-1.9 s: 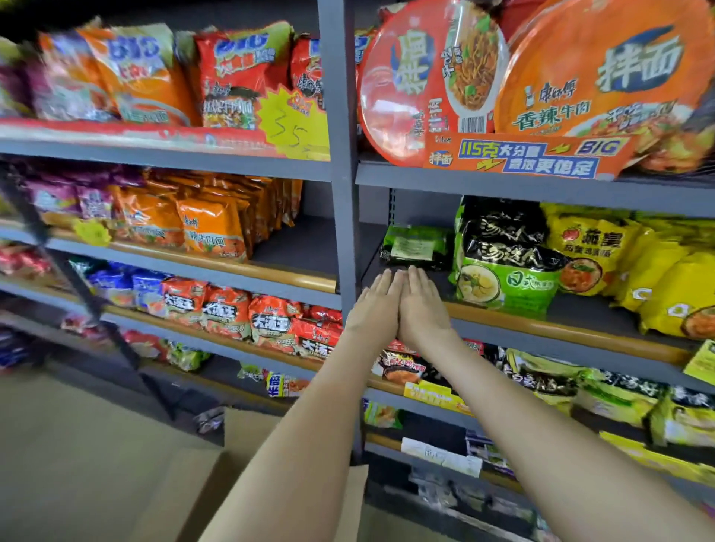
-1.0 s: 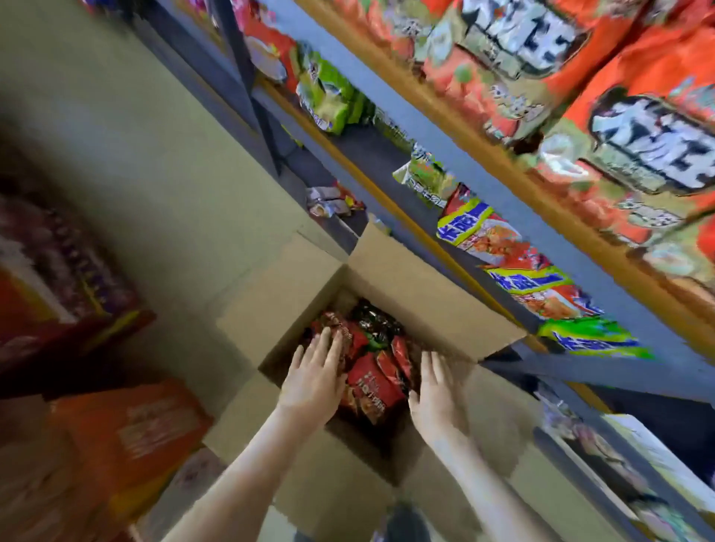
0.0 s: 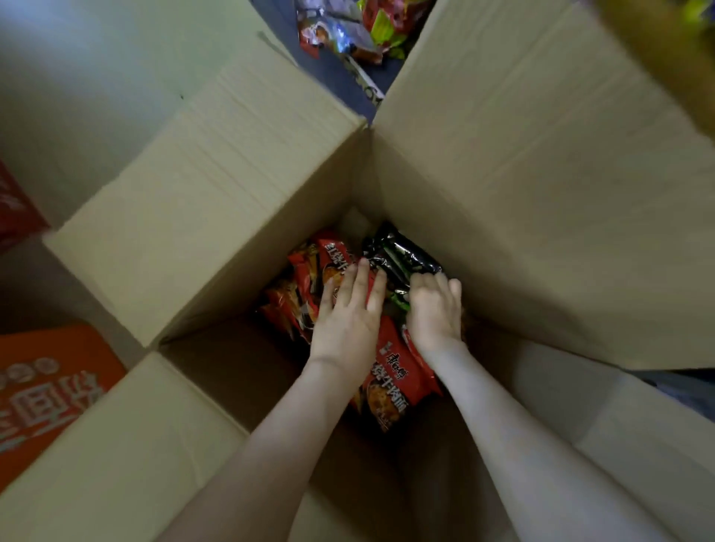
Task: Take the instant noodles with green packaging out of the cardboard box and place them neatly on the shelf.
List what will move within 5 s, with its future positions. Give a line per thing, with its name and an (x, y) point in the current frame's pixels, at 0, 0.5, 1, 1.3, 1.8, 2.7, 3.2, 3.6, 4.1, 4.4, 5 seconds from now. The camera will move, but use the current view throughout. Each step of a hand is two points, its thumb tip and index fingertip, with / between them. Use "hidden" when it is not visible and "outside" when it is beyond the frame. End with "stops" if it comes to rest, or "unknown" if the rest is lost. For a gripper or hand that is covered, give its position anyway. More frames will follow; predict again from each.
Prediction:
left hand: (364, 319)/(377, 257) outside unknown

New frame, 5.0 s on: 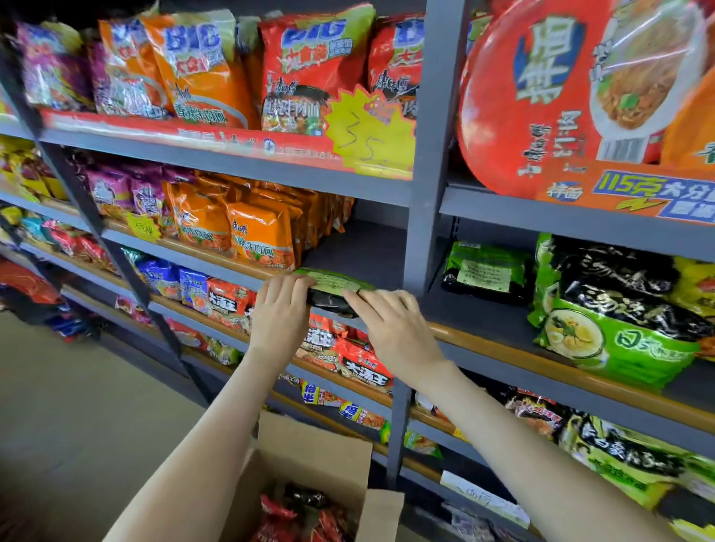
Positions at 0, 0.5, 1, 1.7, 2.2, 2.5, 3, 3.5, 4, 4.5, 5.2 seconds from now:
green and black noodle packet: (330, 291) (328, 268) (349, 275) (349, 275) (349, 275) (349, 275) (349, 275) (349, 275) (349, 275) (349, 275) (341, 270)
green and black noodle packet: (486, 273) (486, 273) (486, 273) (489, 265) (486, 260) (483, 244) (491, 236) (494, 226) (499, 236) stops
left hand: (290, 307)/(304, 278) (294, 266)/(303, 250) (340, 296)/(336, 259) (452, 296)/(450, 263) (463, 244)/(466, 220) (477, 237)/(480, 202) (476, 248)/(479, 211) (480, 237)/(480, 204) (478, 278)/(490, 232) (473, 321)/(477, 303) (307, 318)/(309, 276)
right hand: (380, 321)/(351, 289) (365, 288)/(350, 263) (413, 303)/(409, 285) (500, 289)/(489, 274) (515, 255)/(507, 243) (491, 261)/(501, 213) (492, 239)/(494, 215) (494, 247)/(505, 230) (496, 259)/(506, 230) (479, 330)/(482, 268) (368, 289)/(360, 266)

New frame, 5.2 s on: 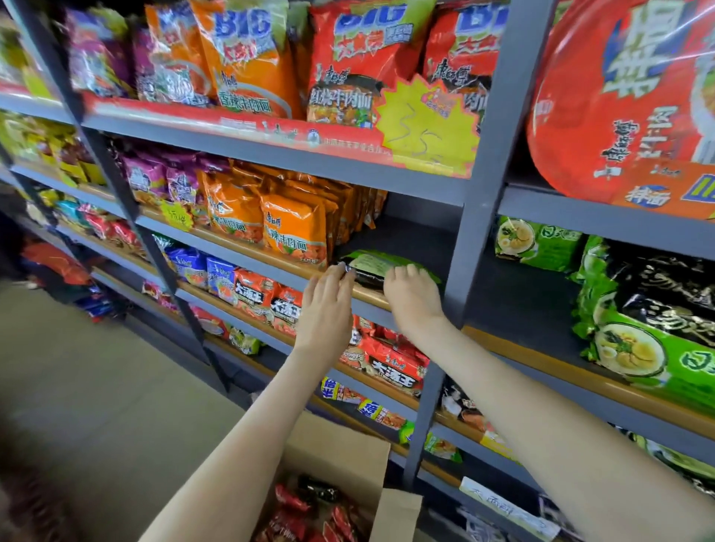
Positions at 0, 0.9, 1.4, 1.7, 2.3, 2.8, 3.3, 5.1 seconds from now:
green and black noodle packet: (378, 268) (410, 297) (509, 340) (583, 320) (541, 304) (536, 289) (527, 276) (543, 249)
left hand: (341, 316)/(345, 273) (362, 295)/(382, 273) (459, 329)/(477, 300) (522, 306)/(545, 285) (530, 258)/(527, 246) (530, 264)/(535, 237) (498, 295)/(510, 239) (506, 291)/(521, 245)
right hand: (405, 289)/(397, 265) (446, 316)/(442, 293) (525, 352)/(525, 310) (592, 320)/(615, 285) (534, 329)/(574, 250) (514, 302)/(541, 243) (527, 267)/(536, 228) (532, 287)/(551, 234)

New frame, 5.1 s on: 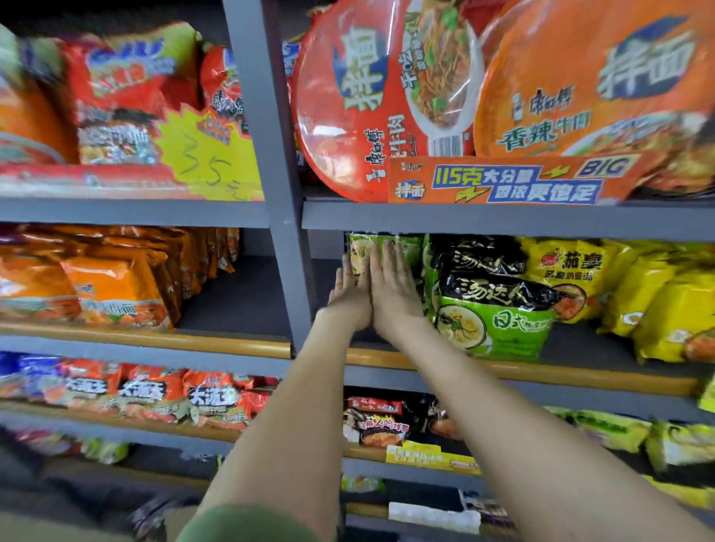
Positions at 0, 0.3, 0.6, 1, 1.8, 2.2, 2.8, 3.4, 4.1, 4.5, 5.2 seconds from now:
green and black noodle packet: outside outside outside outside outside outside outside (356, 516) (429, 335) (395, 304) (384, 291)
left hand: (363, 303)/(364, 256) (377, 351)/(376, 310) (294, 524)/(305, 484) outside outside outside outside outside/(323, 517) (392, 343)/(387, 303) (372, 291)/(360, 267) (364, 268)/(361, 254)
right hand: (380, 292)/(380, 241) (390, 363)/(383, 304) (321, 518)/(317, 482) outside outside outside outside (383, 541)/(374, 511) (443, 338)/(456, 299) (399, 285)/(407, 254) (397, 315)/(392, 250)

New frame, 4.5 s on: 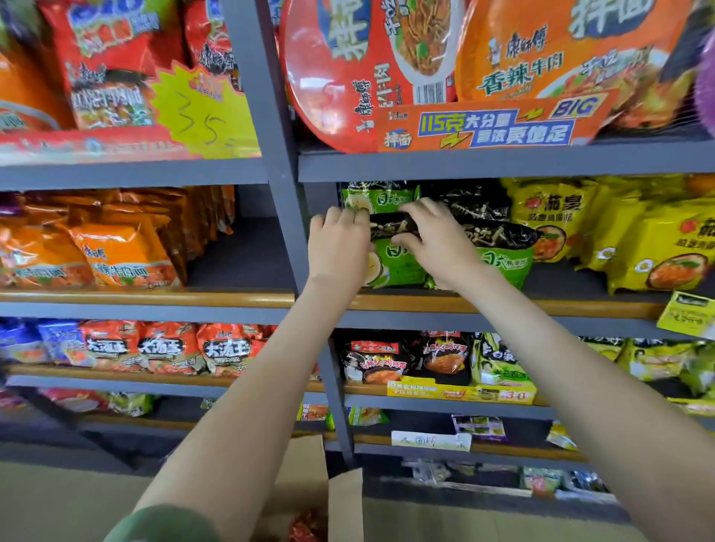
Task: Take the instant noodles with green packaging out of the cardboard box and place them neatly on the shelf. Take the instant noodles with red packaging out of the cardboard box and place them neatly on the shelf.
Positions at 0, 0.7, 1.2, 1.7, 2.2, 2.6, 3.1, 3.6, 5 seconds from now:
green and black noodle packet: (389, 251) (378, 242) (375, 217) (379, 215) (378, 220) (380, 214) (380, 214) (380, 214) hidden
open cardboard box: (307, 503) (307, 503) (307, 503) (307, 503) (307, 503) (307, 503) (307, 503) (307, 503) outside
left hand: (366, 239)/(355, 217) (359, 220)/(355, 208) (360, 252)/(366, 201) (361, 241)/(360, 199) (369, 255)/(363, 207) (384, 280)/(378, 233) (372, 445)/(365, 402) outside/(266, 519) outside
right hand: (391, 232)/(398, 203) (391, 263)/(385, 201) (380, 209)/(384, 180) (380, 222)/(375, 194) (387, 226)/(384, 193) (395, 256)/(390, 222) (393, 447)/(383, 400) (326, 537)/(327, 479) outside

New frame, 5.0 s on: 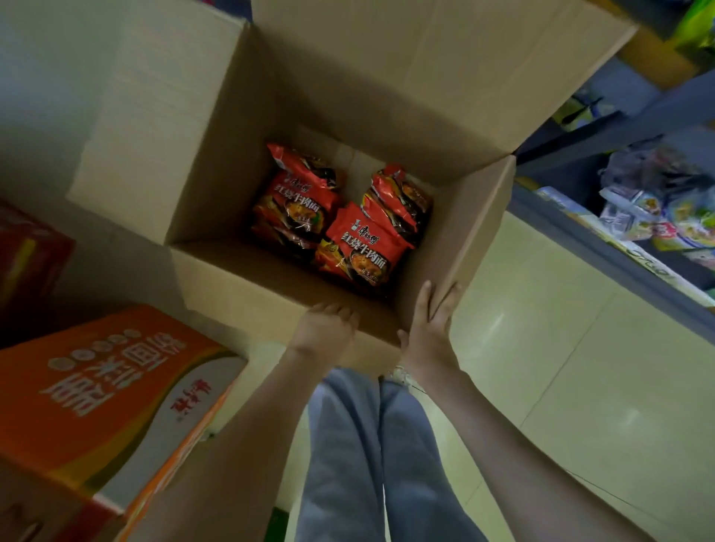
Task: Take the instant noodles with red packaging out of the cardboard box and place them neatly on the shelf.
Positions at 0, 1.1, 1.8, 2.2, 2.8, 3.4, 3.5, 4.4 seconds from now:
open cardboard box: (341, 207) (256, 170) (175, 141) (211, 157) stops
red noodle packet: (360, 248) (360, 248) (360, 248) (360, 248) (269, 210) (263, 198) (262, 191) outside
left hand: (351, 333)/(351, 331) (280, 295)/(265, 251) (161, 232)/(140, 182) (195, 192)/(145, 157) (207, 184)/(162, 203) (191, 157)/(173, 181) (179, 149)/(161, 173) unknown
right hand: (398, 325)/(433, 277) (299, 293)/(295, 252) (178, 252)/(153, 202) (213, 169)/(166, 118) (246, 192)/(203, 167) (197, 172)/(193, 129) (191, 164)/(189, 136) unknown

